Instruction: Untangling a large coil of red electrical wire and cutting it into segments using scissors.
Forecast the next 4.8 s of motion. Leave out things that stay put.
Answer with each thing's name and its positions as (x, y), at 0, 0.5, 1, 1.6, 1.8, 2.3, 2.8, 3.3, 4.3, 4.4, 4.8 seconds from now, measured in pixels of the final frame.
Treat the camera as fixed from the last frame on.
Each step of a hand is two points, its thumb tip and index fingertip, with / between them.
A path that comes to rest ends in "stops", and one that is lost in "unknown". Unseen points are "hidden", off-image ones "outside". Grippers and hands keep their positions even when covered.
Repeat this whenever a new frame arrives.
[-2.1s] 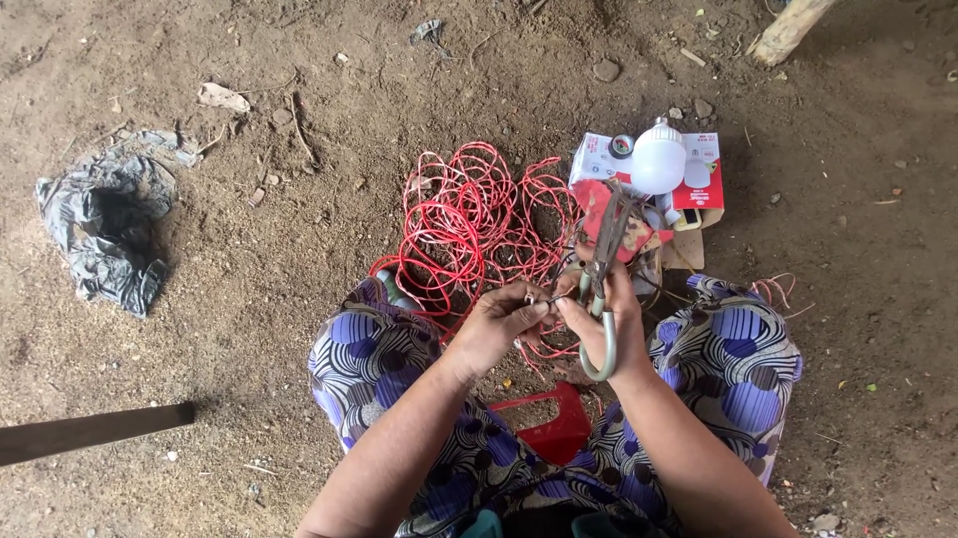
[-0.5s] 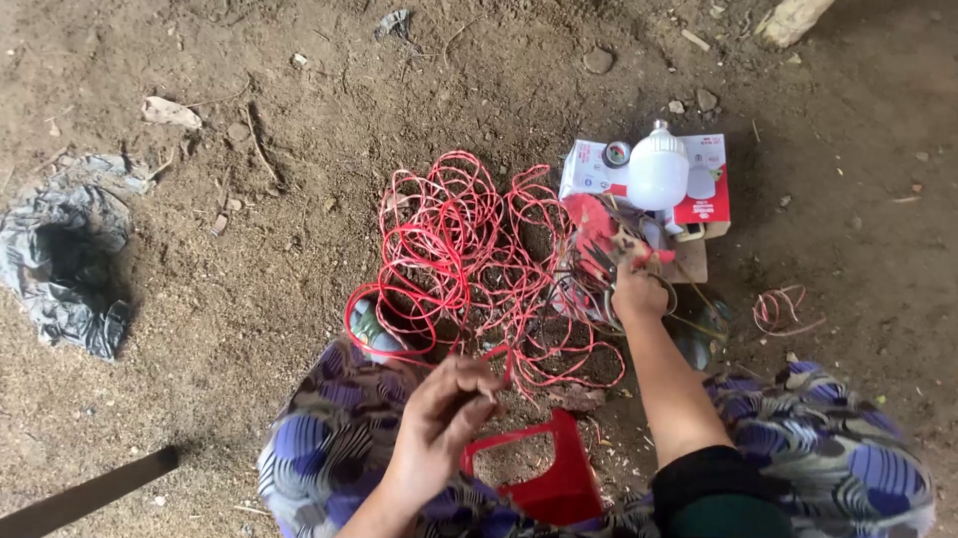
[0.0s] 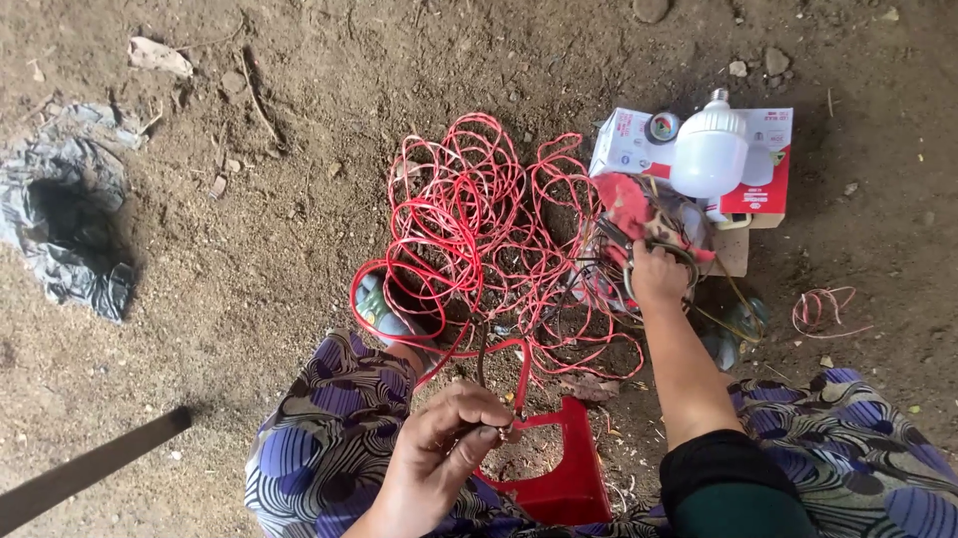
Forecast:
grey-handled metal scissors: (636, 251) hidden hidden (639, 349) stops
tangled coil of red electrical wire: (482, 242) (423, 319) (385, 409) (441, 414) (459, 389) (457, 354) (449, 368) (445, 378) (445, 381) stops
left hand: (492, 428)/(506, 424) (479, 439)/(485, 433) (467, 463)/(474, 447) (565, 511)/(564, 501) (579, 520)/(577, 509) (576, 486)/(570, 476) (557, 483)/(552, 490) (562, 497)/(560, 496) (553, 509)/(561, 503) (552, 507)/(557, 504) (561, 514)/(559, 512)
right hand: (642, 265)/(640, 245) (571, 276)/(571, 262) (504, 479)/(524, 463) (593, 517)/(569, 504) (621, 521)/(595, 504) (600, 494)/(589, 479) (586, 501)/(587, 486) (582, 506)/(573, 483) (590, 499)/(575, 498) (594, 499)/(574, 497) (587, 511)/(568, 508)

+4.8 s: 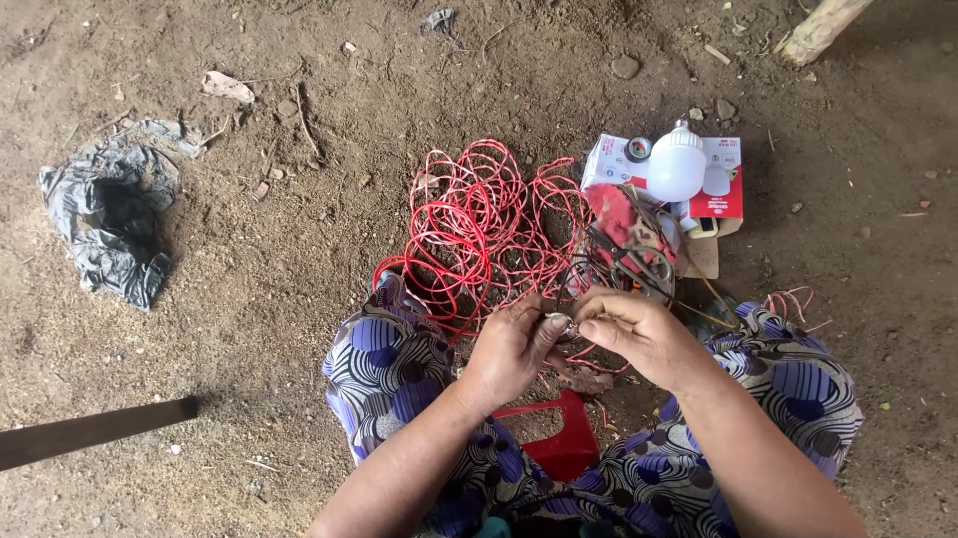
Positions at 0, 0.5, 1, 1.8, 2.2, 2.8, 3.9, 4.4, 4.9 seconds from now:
left hand: (566, 321)/(564, 334) (561, 323)/(559, 333) (555, 320)/(555, 330) (560, 323)/(560, 334) (555, 314)/(553, 337) (558, 314)/(564, 329) (545, 310)/(549, 319) (553, 313)/(559, 322) (545, 306)/(551, 315)
right hand: (584, 324)/(570, 336) (578, 345)/(590, 340) (574, 339)/(564, 319) (591, 316)/(600, 318) (584, 312)/(584, 301) (564, 322)/(574, 317) (572, 329)/(584, 345) (569, 324)/(569, 344) (566, 329)/(572, 338)

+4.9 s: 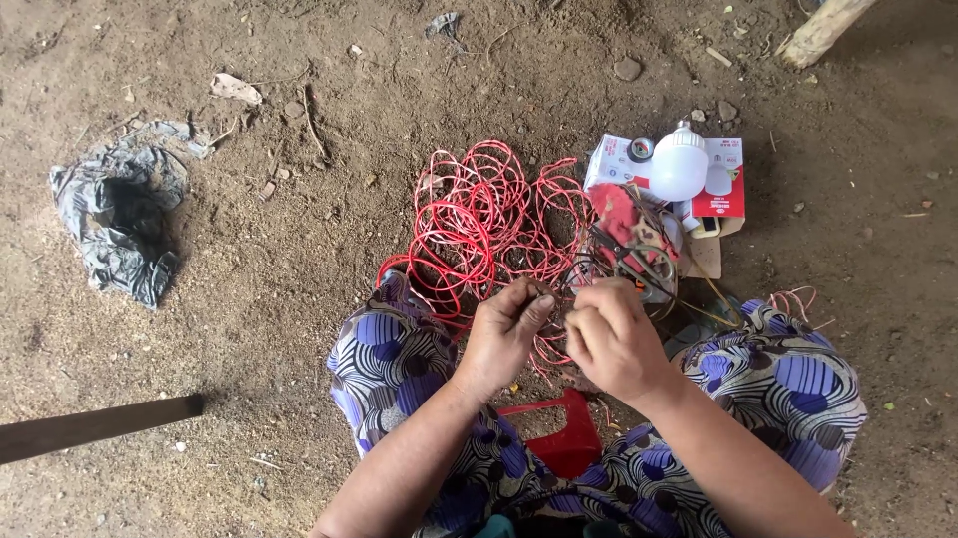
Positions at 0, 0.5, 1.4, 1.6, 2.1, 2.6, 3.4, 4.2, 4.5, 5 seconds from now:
left hand: (549, 298)/(555, 307) (548, 301)/(555, 302) (541, 294)/(549, 302) (546, 296)/(557, 304) (542, 296)/(553, 304) (551, 302)/(558, 305) (548, 305)/(556, 313) (539, 299)/(545, 310) (556, 315)/(557, 314) (572, 332)/(571, 318)
right hand: (569, 321)/(575, 330) (575, 316)/(565, 325) (564, 318)/(567, 320) (573, 322)/(563, 333) (573, 324)/(580, 330) (564, 334)/(561, 330) (582, 313)/(552, 323) (575, 310)/(579, 327) (582, 307)/(588, 329) (584, 296)/(594, 325)

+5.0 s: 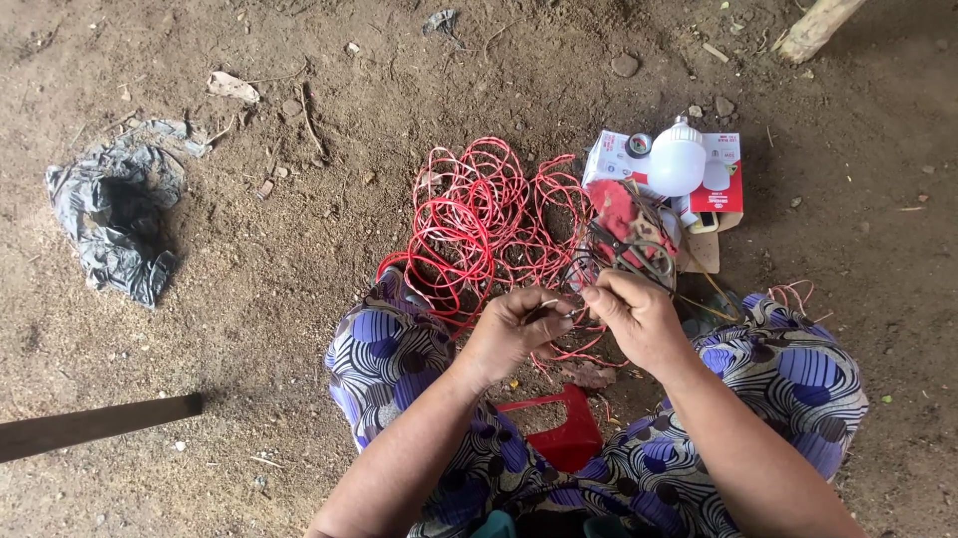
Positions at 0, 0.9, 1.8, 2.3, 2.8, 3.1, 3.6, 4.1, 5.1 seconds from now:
left hand: (573, 325)/(572, 312) (566, 329)/(560, 320) (542, 290)/(558, 294) (531, 280)/(554, 290) (537, 281)/(562, 299) (530, 278)/(558, 296) (535, 283)/(554, 301) (536, 284)/(553, 305) (565, 305)/(566, 320)
right hand: (585, 289)/(595, 318) (580, 290)/(588, 317) (557, 303)/(564, 285) (564, 297)/(555, 291) (568, 291)/(568, 291) (563, 299)/(566, 291) (577, 292)/(573, 298) (583, 294)/(580, 297) (581, 321)/(568, 319)

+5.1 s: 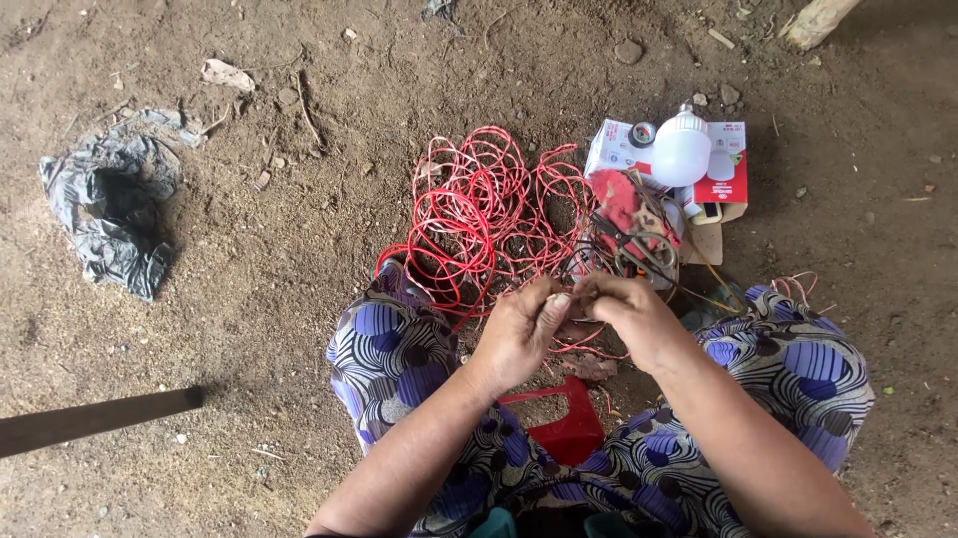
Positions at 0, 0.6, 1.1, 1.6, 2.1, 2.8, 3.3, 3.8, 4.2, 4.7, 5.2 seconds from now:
left hand: (568, 297)/(569, 313) (581, 301)/(582, 313) (559, 281)/(575, 313) (516, 255)/(537, 294) (506, 251)/(516, 297) (525, 260)/(536, 300) (566, 298)/(561, 287) (568, 301)/(560, 295) (568, 302)/(546, 301) (581, 304)/(574, 302) (551, 285)/(550, 282)
right hand: (583, 313)/(570, 311) (599, 287)/(594, 298) (623, 266)/(612, 274) (636, 272)/(629, 258) (587, 311)/(586, 259) (601, 284)/(583, 297) (603, 279)/(587, 280) (592, 285)/(589, 296) (592, 284)/(584, 306) (603, 292)/(610, 312) (610, 285)/(632, 332)

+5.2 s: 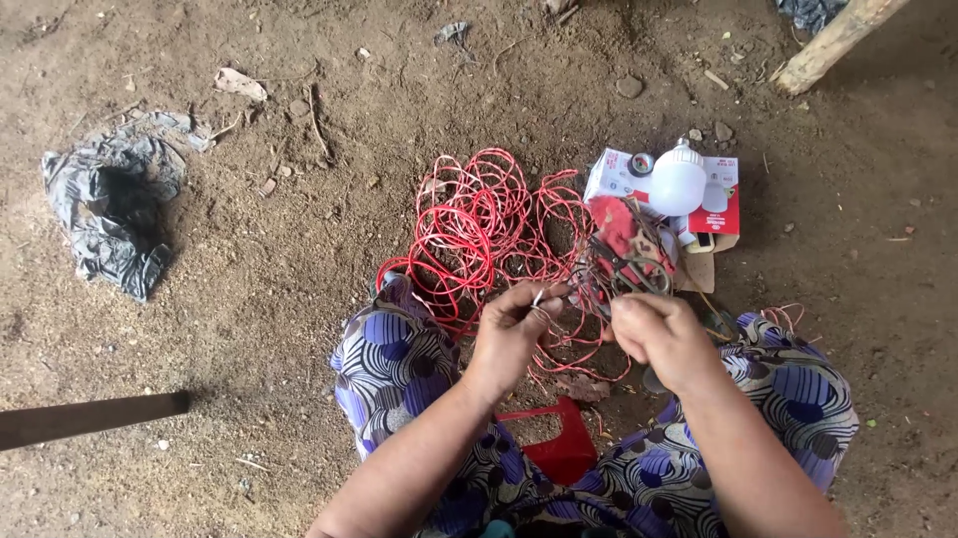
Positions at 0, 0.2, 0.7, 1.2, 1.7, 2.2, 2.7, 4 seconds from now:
left hand: (561, 302)/(561, 300) (559, 301)/(561, 299) (578, 317)/(581, 309) (574, 316)/(579, 311) (575, 315)/(578, 307) (579, 320)/(582, 320) (581, 324)/(585, 321) (561, 289)/(577, 291)
right hand: (619, 304)/(639, 351) (596, 312)/(603, 300) (591, 301)/(589, 298) (598, 297)/(591, 298) (592, 297)/(591, 296) (602, 308)/(601, 319) (635, 286)/(637, 296) (612, 294)/(602, 296)

